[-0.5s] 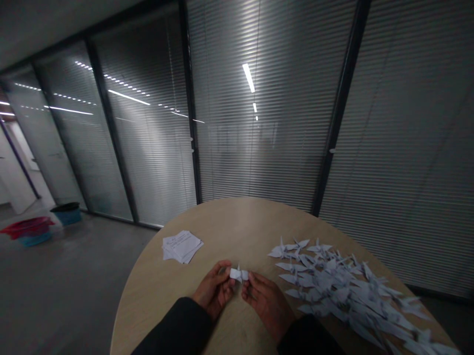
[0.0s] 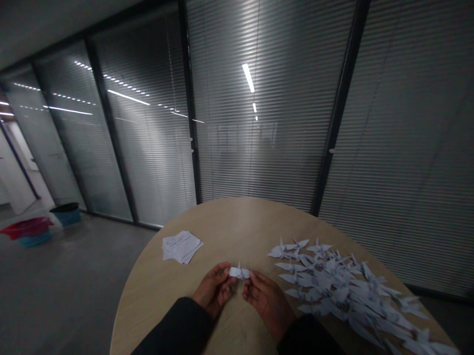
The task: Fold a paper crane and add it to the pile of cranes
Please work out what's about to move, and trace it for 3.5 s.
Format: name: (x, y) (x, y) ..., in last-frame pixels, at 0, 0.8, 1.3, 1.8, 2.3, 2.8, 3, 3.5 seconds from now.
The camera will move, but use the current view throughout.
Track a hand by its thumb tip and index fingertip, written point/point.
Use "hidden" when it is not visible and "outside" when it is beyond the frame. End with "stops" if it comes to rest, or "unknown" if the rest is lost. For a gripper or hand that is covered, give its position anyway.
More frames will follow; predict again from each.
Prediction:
white paper crane: (239, 272) (241, 269) (243, 270) (260, 268) (327, 315) (332, 330) (328, 332) (320, 336)
right hand: (250, 273)/(245, 278) (247, 274)/(250, 276) (249, 273)/(250, 281) (271, 271)/(269, 279) (347, 327)/(345, 332) (346, 333)/(345, 343) (342, 334)/(343, 344) (324, 326)/(330, 332)

